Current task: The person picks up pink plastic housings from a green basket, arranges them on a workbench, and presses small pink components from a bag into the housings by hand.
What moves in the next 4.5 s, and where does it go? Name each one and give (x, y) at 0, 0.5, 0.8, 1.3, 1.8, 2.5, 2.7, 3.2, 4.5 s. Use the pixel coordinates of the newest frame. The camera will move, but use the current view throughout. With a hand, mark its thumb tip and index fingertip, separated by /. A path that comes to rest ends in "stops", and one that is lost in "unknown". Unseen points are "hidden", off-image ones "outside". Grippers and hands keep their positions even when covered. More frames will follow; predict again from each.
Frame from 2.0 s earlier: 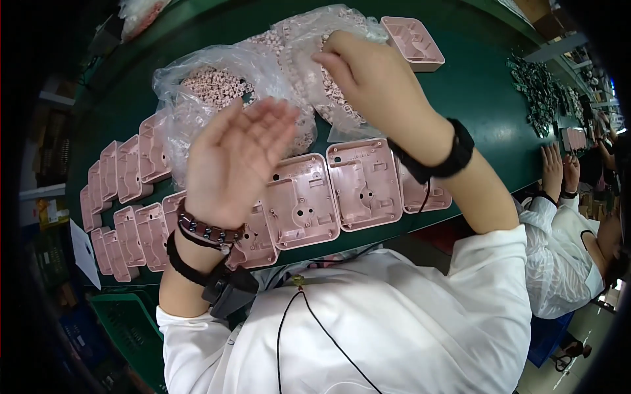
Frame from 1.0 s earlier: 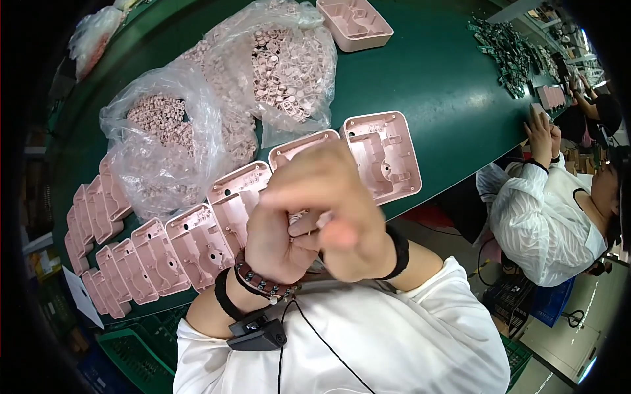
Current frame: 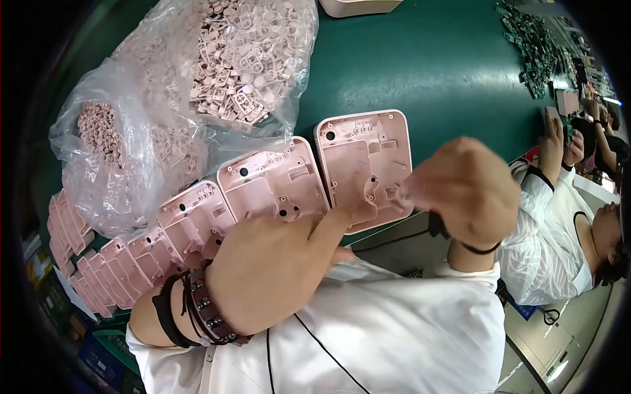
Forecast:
pink plastic housing: (366, 169) (351, 176) (351, 176) (320, 230) stops
pink plastic housing: (276, 187) (276, 187) (276, 187) (276, 187) (276, 187) (263, 235) (264, 233) (239, 246) (141, 291)
small pink plastic button: (402, 191) (321, 141) (319, 142) hidden hidden hidden hidden hidden hidden
small pink plastic button: hidden hidden hidden hidden (239, 301) (213, 200) (215, 197) (198, 215) hidden
left hand: (329, 252)/(340, 218) (290, 228)/(312, 186) (289, 227)/(311, 185) (286, 291)/(261, 221) (237, 321)/(235, 302) (234, 279)/(232, 255) (234, 279)/(230, 254) (218, 298)/(203, 258) (160, 327)/(171, 319)
right hand: (401, 199)/(409, 185) (340, 141)/(338, 136) (348, 143)/(334, 138) (282, 282)/(262, 266) (256, 311)/(237, 304) (234, 202)/(225, 197) (231, 200)/(230, 194) (218, 221)/(204, 215) (170, 330)/(160, 324)

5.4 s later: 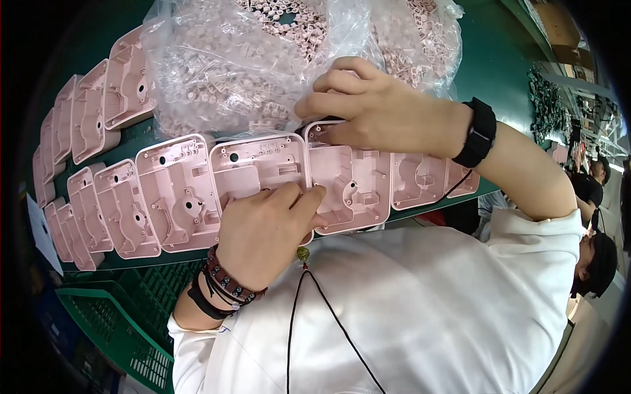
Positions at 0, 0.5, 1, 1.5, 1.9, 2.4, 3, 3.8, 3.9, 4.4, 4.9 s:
pink plastic housing: (463, 179) (463, 179) (463, 179) (463, 179) (463, 179) (463, 179) (483, 148) (539, 84) (531, 66) (565, 114) (565, 114)
pink plastic housing: (419, 179) (419, 179) (419, 179) (419, 179) (419, 179) (419, 179) (450, 148) (516, 76) (509, 57) (542, 87) (542, 87)
pink plastic housing: (350, 182) (295, 226) (295, 226) (295, 226) (295, 226) (295, 226) (371, 160) (486, 71) (480, 49) (520, 70) (520, 70)
pink plastic housing: (261, 174) (261, 174) (261, 174) (261, 174) (261, 209) (265, 210) (273, 173) (438, 55) (428, 36) (484, 47) (484, 47)
pink plastic housing: (179, 194) (179, 194) (179, 194) (179, 194) (179, 194) (179, 194) (179, 194) (179, 194) (179, 194) (179, 194) (172, 218)
pink plastic housing: (58, 230) (58, 230) (58, 230) (58, 230) (58, 230) (58, 230) (58, 230) (58, 230) (58, 230) (58, 230) (54, 245)
small pink plastic button: hidden hidden hidden (180, 243) (204, 176) (208, 181) hidden hidden hidden hidden hidden
left hand: (316, 223)/(316, 191) (258, 241)/(270, 179) (120, 239)/(183, 189) (173, 251)/(191, 229) (216, 244)/(199, 220) (223, 250)/(212, 220) (279, 206)/(276, 179) (501, 92)/(489, 62) (496, 73)/(482, 48) (46, 241)/(53, 231) (46, 248)/(44, 246)
right hand: (348, 139)/(342, 134) (328, 203)/(308, 184) (206, 250)/(189, 240) (196, 231)/(173, 239) (225, 179)/(217, 176) (237, 182)/(229, 177) (493, 165)/(510, 148) (518, 87)/(520, 82) (513, 76)/(512, 65) (480, 226)/(478, 209) (201, 264)/(166, 231)

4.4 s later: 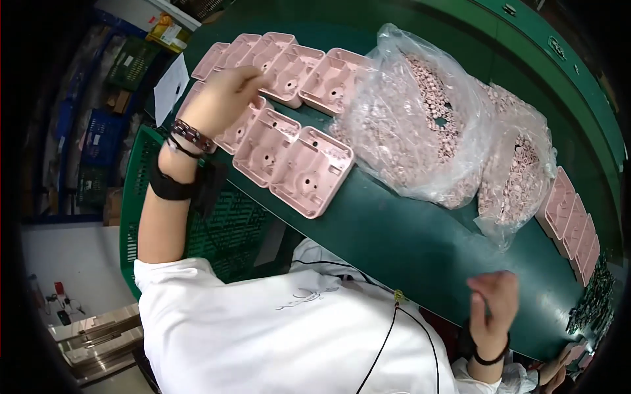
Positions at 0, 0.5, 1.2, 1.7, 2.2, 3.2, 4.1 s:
pink plastic housing: (312, 172) (303, 153) (390, 198) (493, 284) (494, 266) (515, 252) (515, 252)
pink plastic housing: (266, 148) (266, 148) (334, 164) (459, 256) (453, 246) (487, 224) (487, 224)
pink plastic housing: (239, 126) (239, 126) (288, 129) (421, 213) (417, 206) (423, 197) (423, 197)
pink plastic housing: (228, 110) (228, 110) (240, 129) (360, 193) (364, 171) stops
pink plastic housing: (189, 98) (194, 97) (223, 102) (311, 144) (319, 143) stops
handful of small pink components: hidden hidden hidden hidden hidden (463, 241) (494, 267)
small pink plastic button: hidden hidden hidden hidden hidden (479, 239) (502, 280)
left hand: (263, 81)/(265, 85) (187, 90)/(186, 88) (210, 97)/(207, 97) (302, 157)/(296, 138) (352, 216)/(360, 187) (489, 221)/(501, 235) (501, 283)/(501, 274)
right hand: (480, 291)/(484, 272) (313, 185)/(316, 153) (389, 240)/(410, 213) (498, 297)/(516, 287) (501, 279)/(518, 270) (471, 255)/(486, 244) (502, 282)/(509, 277)

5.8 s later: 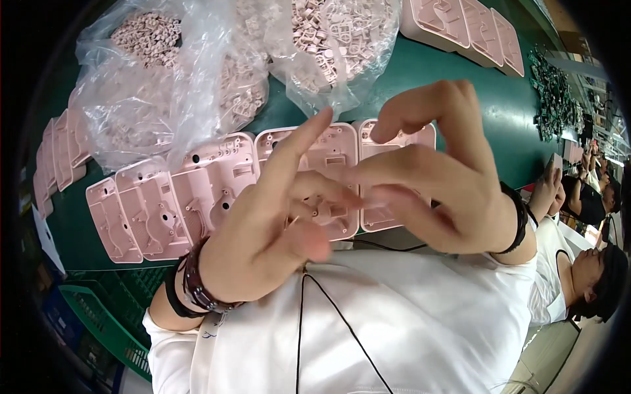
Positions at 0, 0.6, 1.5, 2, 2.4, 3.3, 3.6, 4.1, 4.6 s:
pink plastic housing: (320, 163) (320, 163) (318, 199) (308, 198) (323, 155) stops
pink plastic housing: (217, 182) (217, 182) (217, 182) (217, 182) (217, 182) (217, 182) (217, 182) (217, 182) (206, 215)
handful of small pink components: hidden hidden hidden hidden (181, 247) (137, 267) (131, 273) hidden hidden
small pink plastic button: hidden (244, 244) (258, 151) (258, 148) hidden hidden hidden hidden hidden
small pink plastic button: hidden hidden hidden hidden hidden hidden hidden (159, 256) (165, 180)
left hand: (359, 248)/(336, 124) (240, 262)/(267, 235) (257, 237)/(261, 204) (256, 239)/(258, 201) (223, 278)/(206, 189) (81, 248)/(170, 186) (86, 262)/(162, 206) (131, 259)/(168, 239) (173, 230)/(166, 208)
right hand: (390, 187)/(374, 175) (262, 257)/(259, 238) (280, 153)/(272, 148) (283, 155)/(276, 149) (234, 231)/(199, 228) (180, 262)/(151, 257) (162, 266)/(142, 259) (182, 260)/(168, 262) (186, 184)/(174, 179)

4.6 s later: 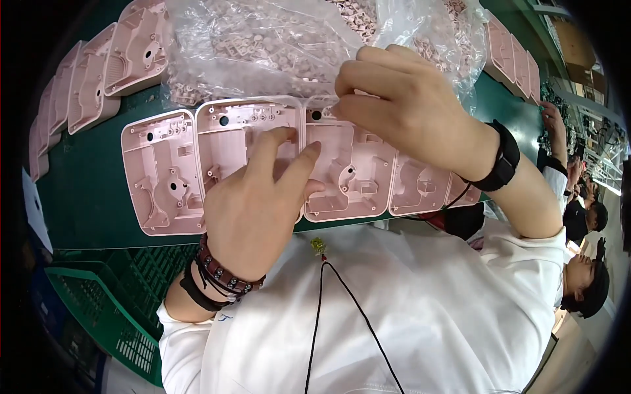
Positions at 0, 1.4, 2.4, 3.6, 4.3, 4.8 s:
pink plastic housing: (347, 165) (345, 180) stops
pink plastic housing: (242, 146) (242, 146) (242, 146) (253, 186) stops
handful of small pink components: hidden (205, 257) hidden hidden (112, 263) hidden
small pink plastic button: hidden hidden (187, 206) (208, 140) hidden hidden
left hand: (300, 179)/(302, 149) (124, 194)/(205, 162) (197, 222)/(208, 186) (208, 210)/(186, 178) (64, 297)/(73, 194) (107, 253)/(127, 216)
right hand: (362, 122)/(355, 112) (230, 246)/(216, 241) (212, 231)/(195, 212) (229, 145)/(223, 140) (137, 249)/(128, 239) (125, 243)/(111, 236)

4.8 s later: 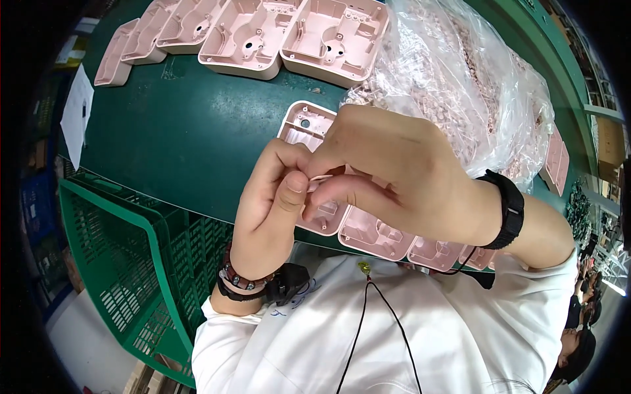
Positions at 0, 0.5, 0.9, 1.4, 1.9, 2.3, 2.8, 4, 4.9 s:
pink plastic housing: (512, 234) (512, 234) (512, 234) (512, 234) (539, 227) (570, 229) (585, 198) (591, 185) (591, 185)
pink plastic housing: (480, 256) (480, 256) (480, 256) (480, 256) (525, 219) (546, 220) (568, 186) (580, 164) (580, 164)
pink plastic housing: (434, 251) (434, 251) (434, 251) (434, 251) (476, 207) (523, 218) (523, 218) (566, 223) (603, 207)
pink plastic housing: (378, 231) (378, 231) (378, 231) (378, 231) (447, 192) (510, 212) (510, 212) (510, 212) (543, 230)
pink plastic housing: (309, 146) (313, 173) (314, 170) (312, 144) (353, 153) (458, 187) (459, 188) (489, 191) (514, 208)
small pink plastic button: (317, 182) (296, 117) (300, 113) hidden hidden hidden hidden hidden hidden
left hand: (299, 185)/(315, 164) (282, 164)/(271, 137) (271, 163)/(269, 135) (296, 139)/(293, 116) (360, 157)/(343, 129) (463, 213)/(468, 172) (468, 206)/(467, 163) (498, 209)/(498, 169) (521, 223)/(522, 188)
right hand: (329, 186)/(327, 170) (309, 115)/(315, 106) (329, 119)/(322, 114) (579, 257)/(580, 240) (536, 241)/(542, 233) (560, 232)/(569, 231) (569, 192)/(570, 193) (566, 241)/(563, 240) (546, 242)/(553, 233)

